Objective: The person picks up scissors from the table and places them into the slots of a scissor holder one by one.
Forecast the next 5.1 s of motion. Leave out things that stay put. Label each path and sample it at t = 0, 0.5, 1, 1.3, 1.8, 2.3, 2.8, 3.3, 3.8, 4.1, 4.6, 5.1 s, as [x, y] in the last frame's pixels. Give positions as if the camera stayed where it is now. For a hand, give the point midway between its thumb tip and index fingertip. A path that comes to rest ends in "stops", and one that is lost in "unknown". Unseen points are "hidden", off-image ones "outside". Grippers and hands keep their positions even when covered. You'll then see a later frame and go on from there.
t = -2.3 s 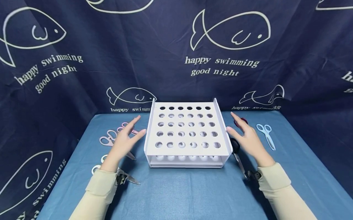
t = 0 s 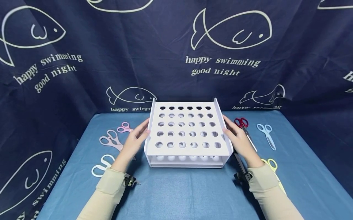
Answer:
right hand: [226, 121] [226, 122] [229, 120] [232, 119] [239, 119] [246, 122] [257, 125] [267, 131] [272, 136] [273, 142] [275, 150] [272, 156]

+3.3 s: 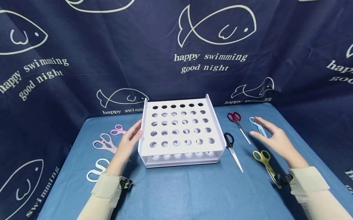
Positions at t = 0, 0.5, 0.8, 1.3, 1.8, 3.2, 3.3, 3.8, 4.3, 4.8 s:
right hand: [257, 124] [262, 129] [264, 134] [266, 142] [264, 148] [265, 155] [265, 155] [265, 155] [266, 156] [269, 156]

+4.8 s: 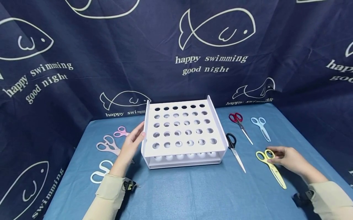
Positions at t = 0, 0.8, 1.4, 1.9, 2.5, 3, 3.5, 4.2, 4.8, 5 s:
yellow scissors: [271, 164] [270, 166] [269, 160] [268, 152] [267, 146] [266, 138] [263, 131] [259, 119] [247, 106] [243, 102]
right hand: [271, 156] [272, 155] [271, 150] [271, 141] [271, 136] [271, 129] [269, 121] [266, 108] [253, 95] [250, 91]

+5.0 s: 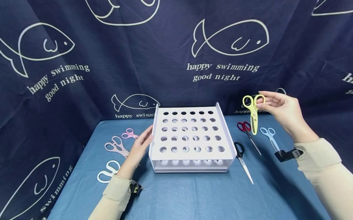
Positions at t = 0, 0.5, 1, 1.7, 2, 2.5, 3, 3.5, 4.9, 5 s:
yellow scissors: [254, 110] [246, 103] [234, 98] [223, 96] [219, 96] [213, 98] [209, 101] [207, 105] [203, 111] [203, 111]
right hand: [260, 99] [254, 94] [243, 90] [231, 87] [228, 88] [220, 88] [216, 94] [214, 99] [209, 105] [208, 106]

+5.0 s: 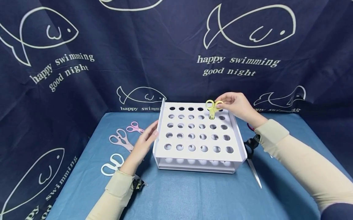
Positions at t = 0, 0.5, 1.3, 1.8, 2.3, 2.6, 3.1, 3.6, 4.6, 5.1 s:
right hand: [219, 103] [218, 106] [217, 110] [217, 110] [217, 111] [217, 111] [217, 112] [223, 105] [249, 95] [260, 96]

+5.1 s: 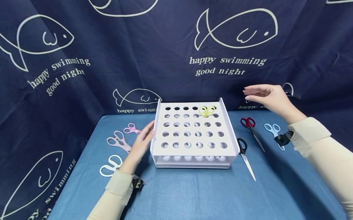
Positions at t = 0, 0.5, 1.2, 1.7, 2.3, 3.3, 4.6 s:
right hand: [249, 93] [264, 94] [273, 98] [280, 103] [280, 112] [277, 120] [277, 127]

